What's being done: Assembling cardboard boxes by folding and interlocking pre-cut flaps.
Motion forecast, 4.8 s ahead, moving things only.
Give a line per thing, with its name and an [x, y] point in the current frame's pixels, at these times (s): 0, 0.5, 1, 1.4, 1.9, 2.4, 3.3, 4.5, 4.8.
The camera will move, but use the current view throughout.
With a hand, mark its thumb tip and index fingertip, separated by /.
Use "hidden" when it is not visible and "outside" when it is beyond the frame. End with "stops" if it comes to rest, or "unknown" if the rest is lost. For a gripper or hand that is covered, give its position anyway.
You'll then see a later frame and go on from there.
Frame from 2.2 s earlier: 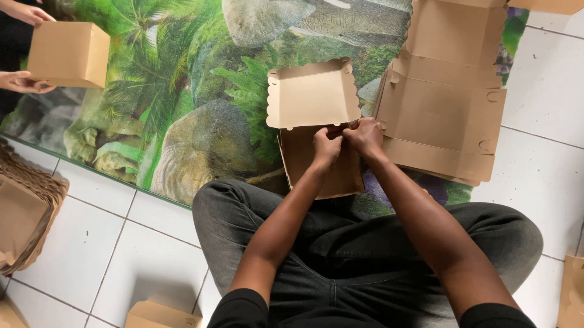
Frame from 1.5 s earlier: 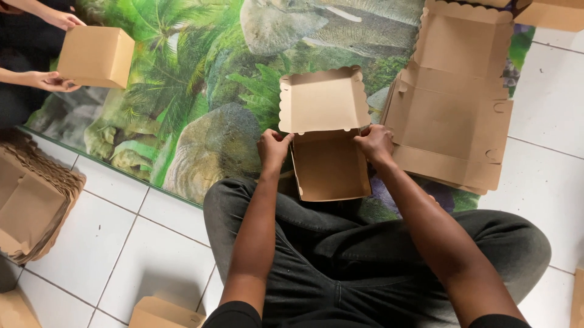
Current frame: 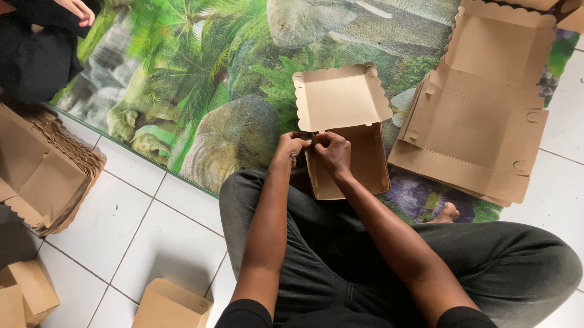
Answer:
right hand: [316, 145]/[314, 137] [312, 143]/[311, 138] [308, 143]/[314, 136] [304, 145]/[311, 138] [308, 147]/[311, 140] [309, 149]/[313, 142] [308, 147]/[316, 136] stops

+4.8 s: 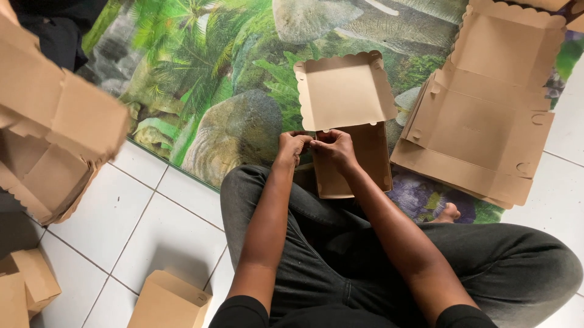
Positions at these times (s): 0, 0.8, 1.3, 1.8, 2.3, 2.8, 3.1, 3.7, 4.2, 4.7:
left hand: [313, 140]/[309, 134] [312, 141]/[308, 134] [316, 139]/[311, 132] [311, 137]/[311, 135] [318, 134]/[310, 133] [316, 138]/[314, 141] [317, 137]/[313, 138] [316, 124]/[308, 114] [314, 117]/[311, 112] [317, 84]/[302, 74]
right hand: [308, 143]/[315, 137] [308, 142]/[314, 135] [311, 141]/[313, 136] [311, 139]/[316, 137] [317, 139]/[317, 141] [322, 142]/[320, 142] [320, 144]/[320, 143] [362, 115]/[367, 114] [423, 92]/[436, 67] [413, 86]/[425, 70]

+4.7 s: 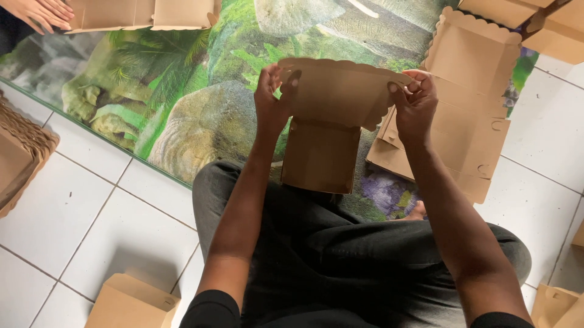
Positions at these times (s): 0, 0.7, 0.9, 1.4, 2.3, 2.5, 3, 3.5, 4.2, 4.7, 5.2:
left hand: [299, 77]/[283, 65] [287, 79]/[294, 74] [295, 76]/[297, 73] [291, 80]/[296, 78] [299, 71]/[300, 71] [305, 74]/[306, 76] [304, 76]/[305, 76] [338, 83]/[338, 72] [389, 93]/[387, 94] [394, 95]/[393, 94] [387, 97]/[387, 96]
right hand: [393, 85]/[404, 71] [394, 83]/[404, 81] [392, 82]/[401, 83] [393, 86]/[400, 87] [389, 92]/[389, 80] [395, 85]/[396, 83] [392, 81]/[396, 83] [390, 90]/[400, 70] [392, 90]/[400, 79] [389, 90]/[400, 79] [383, 90]/[398, 84]

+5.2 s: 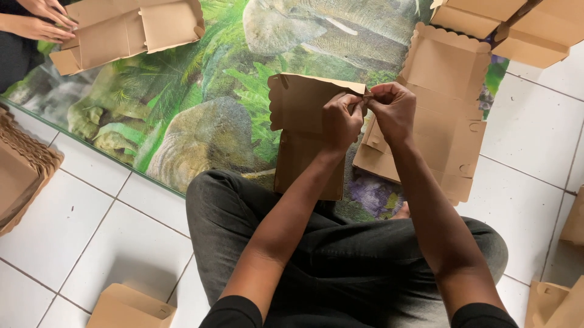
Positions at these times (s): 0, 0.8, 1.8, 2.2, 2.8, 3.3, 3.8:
left hand: [362, 102]/[362, 102] [364, 103]/[365, 100] [360, 104]/[364, 97] [360, 102]/[363, 98] [363, 103]/[365, 100] [357, 102]/[363, 99] [288, 103]/[271, 96]
right hand: [358, 97]/[371, 90] [363, 98]/[370, 89] [364, 99]/[368, 91] [364, 98]/[367, 91] [369, 103]/[366, 93] [360, 101]/[366, 92] [367, 98]/[369, 92]

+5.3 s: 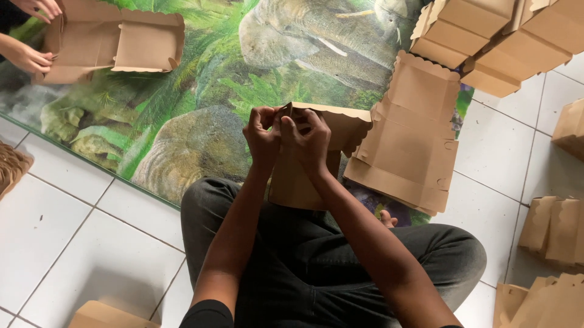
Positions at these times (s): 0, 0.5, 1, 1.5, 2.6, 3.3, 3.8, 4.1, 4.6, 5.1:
left hand: [280, 114]/[272, 112] [285, 112]/[271, 107] [284, 113]/[271, 107] [282, 111]/[269, 106] [282, 114]/[282, 110] [285, 119]/[283, 118] [282, 117]/[280, 119] [285, 123]/[274, 110] [281, 145]/[282, 144] [293, 138]/[294, 141]
right hand: [283, 119]/[297, 112] [288, 114]/[289, 117] [284, 117]/[284, 119] [290, 119]/[289, 121] [283, 116]/[284, 114] [289, 120]/[287, 123] [327, 151]/[329, 149] [358, 146]/[373, 134] [349, 155]/[350, 149] [357, 156]/[359, 149]

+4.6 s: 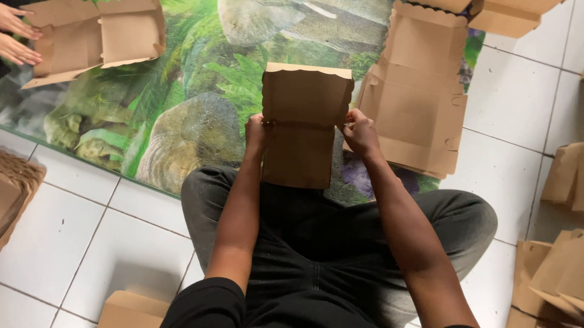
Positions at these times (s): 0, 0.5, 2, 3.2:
brown cardboard box with scalloped lid: [303, 125] [311, 124] [317, 133] [309, 127]
left hand: [274, 125]/[274, 124] [282, 117]/[284, 120] [281, 130]/[288, 111] [268, 124]/[277, 123]
right hand: [343, 127]/[344, 120] [351, 127]/[352, 118] [373, 110]/[360, 123] [334, 119]/[339, 119]

